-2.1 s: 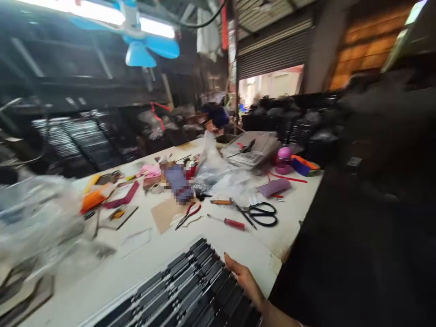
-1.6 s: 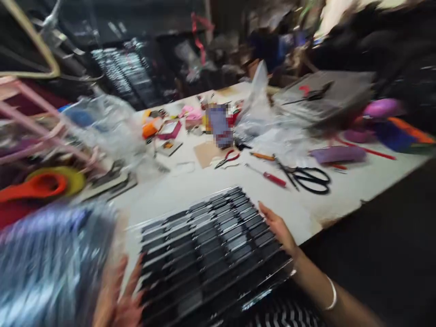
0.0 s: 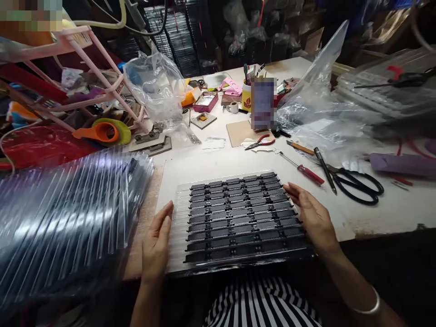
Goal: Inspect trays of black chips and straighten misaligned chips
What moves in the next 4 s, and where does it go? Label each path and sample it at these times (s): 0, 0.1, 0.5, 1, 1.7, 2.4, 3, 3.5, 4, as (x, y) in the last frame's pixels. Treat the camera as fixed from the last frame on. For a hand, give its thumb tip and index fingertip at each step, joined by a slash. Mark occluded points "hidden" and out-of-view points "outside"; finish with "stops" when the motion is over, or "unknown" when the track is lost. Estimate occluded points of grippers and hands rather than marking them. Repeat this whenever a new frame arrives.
black chip with silver pins: (217, 197) (217, 197) (216, 198) (212, 199) (223, 236) (225, 239) (221, 247) (225, 211) (217, 199)
left hand: (168, 217)/(167, 204) (172, 218)/(173, 204) (189, 210)/(196, 200) (198, 207)/(205, 195) (230, 239)/(231, 231) (235, 246)/(228, 232) (216, 247)/(221, 245) (195, 224)/(193, 204) (201, 221)/(185, 196)
right hand: (302, 193)/(291, 184) (297, 192)/(288, 183) (232, 194)/(232, 195) (223, 193)/(223, 196) (239, 240)/(238, 244) (236, 242)/(242, 240) (230, 238)/(238, 246) (239, 211)/(242, 218) (232, 190)/(233, 193)

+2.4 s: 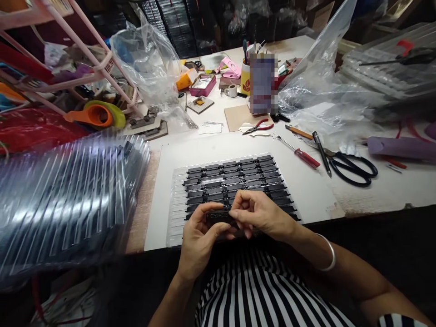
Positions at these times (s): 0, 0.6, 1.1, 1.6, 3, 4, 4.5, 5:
clear plastic tray of black chips: (230, 193) (230, 193) (230, 193) (230, 193) (241, 235) (224, 207) stops
black chip with silver pins: (219, 215) (214, 222) (219, 189) (213, 181) hidden hidden hidden hidden
left hand: (228, 222)/(223, 209) (210, 220)/(215, 221) (190, 202)/(188, 185) (196, 201)/(181, 178) (150, 239)/(160, 224) (148, 207)/(157, 185) (161, 212)/(161, 188) (158, 209)/(161, 188)
right hand: (229, 217)/(235, 216) (223, 213)/(231, 221) (233, 189)/(235, 196) (227, 171)/(228, 175) (317, 206)/(294, 199) (278, 171)/(273, 164) (278, 171)/(267, 163) (276, 173)/(268, 165)

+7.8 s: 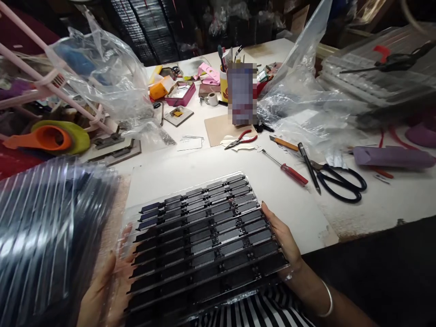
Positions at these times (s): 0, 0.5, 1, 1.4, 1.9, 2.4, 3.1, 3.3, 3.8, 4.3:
clear plastic tray of black chips: (201, 243) (201, 241) (199, 238) (199, 239) (200, 237) (202, 231) (205, 227) (204, 227) (199, 221) (201, 217)
left hand: (121, 250)/(130, 227) (111, 251)/(132, 221) (117, 260)/(128, 228) (114, 258)/(127, 230) (115, 259)/(128, 231) (120, 255)/(131, 230) (123, 255)/(131, 230) (123, 255)/(133, 229) (107, 263)/(134, 229) (122, 259)/(130, 229)
right hand: (257, 202)/(237, 202) (258, 202)/(238, 207) (259, 207)/(239, 203) (255, 208)/(239, 206) (257, 211)/(252, 208) (262, 211)/(257, 205) (265, 212)/(261, 205) (263, 210)/(257, 204) (268, 205)/(260, 194) (269, 204)/(260, 191)

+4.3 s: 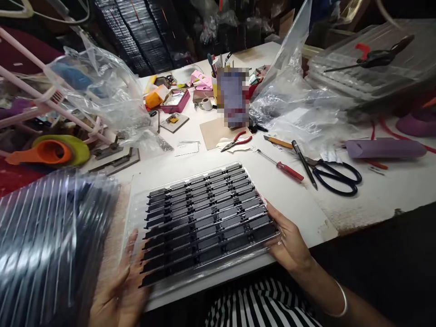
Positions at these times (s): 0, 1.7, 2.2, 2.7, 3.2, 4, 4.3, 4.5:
clear plastic tray of black chips: (201, 220) (201, 222) (194, 220) (191, 222) (191, 221) (195, 219) (199, 222) (200, 220)
left hand: (125, 266)/(132, 236) (106, 288)/(125, 245) (114, 280)/(127, 245) (102, 289)/(122, 250) (104, 288)/(112, 253) (118, 298)/(123, 245) (122, 291)/(128, 244) (122, 281)/(129, 243)
right hand: (266, 203)/(257, 190) (259, 209)/(250, 201) (256, 210)/(250, 197) (254, 211)/(249, 196) (255, 212)/(248, 196) (260, 207)/(249, 198) (261, 215)/(250, 204) (261, 211)/(252, 201)

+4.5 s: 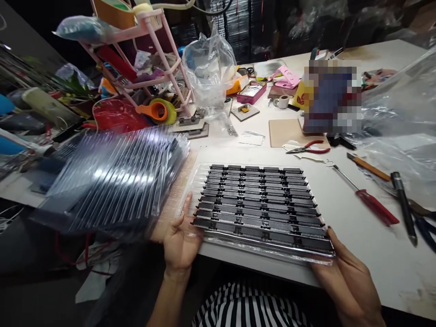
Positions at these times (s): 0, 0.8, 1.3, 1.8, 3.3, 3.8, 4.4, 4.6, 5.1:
clear plastic tray of black chips: (254, 204) (251, 202) (252, 204) (252, 201) (263, 199) (259, 200) (258, 199) (258, 200) (253, 200)
left hand: (187, 217)/(191, 194) (186, 220)/(189, 194) (187, 221)/(190, 195) (185, 223)/(190, 194) (190, 210)/(194, 192) (191, 212)/(197, 194) (191, 215)/(198, 193) (192, 214)/(197, 192) (195, 215)/(200, 196)
right hand: (323, 228)/(315, 212) (324, 227)/(317, 214) (326, 227)/(318, 213) (329, 225)/(310, 211) (350, 234)/(329, 218) (351, 235)/(326, 222) (351, 236)/(325, 226) (349, 236)/(325, 228) (354, 261)/(334, 241)

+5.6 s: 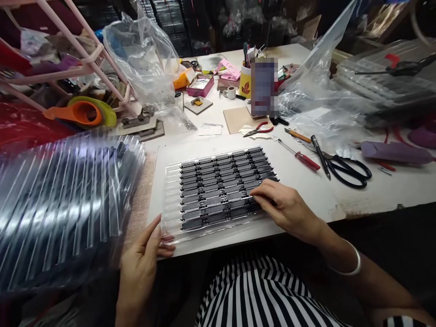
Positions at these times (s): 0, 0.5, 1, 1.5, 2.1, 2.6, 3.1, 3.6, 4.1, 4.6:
left hand: (161, 228)/(161, 214) (206, 210)/(213, 205) (208, 204)/(215, 205) (209, 203)/(216, 207) (171, 241)/(174, 227) (164, 246)/(161, 229) (148, 230)/(153, 215) (166, 220)/(170, 205) (166, 219)/(170, 204) (155, 215)/(168, 204)
right hand: (257, 197)/(247, 200) (225, 201)/(227, 205) (223, 204)/(230, 208) (224, 203)/(227, 206) (305, 209)/(299, 201) (295, 213)/(292, 197) (312, 196)/(304, 186) (290, 185)/(279, 186) (288, 185)/(277, 181) (290, 185)/(279, 185)

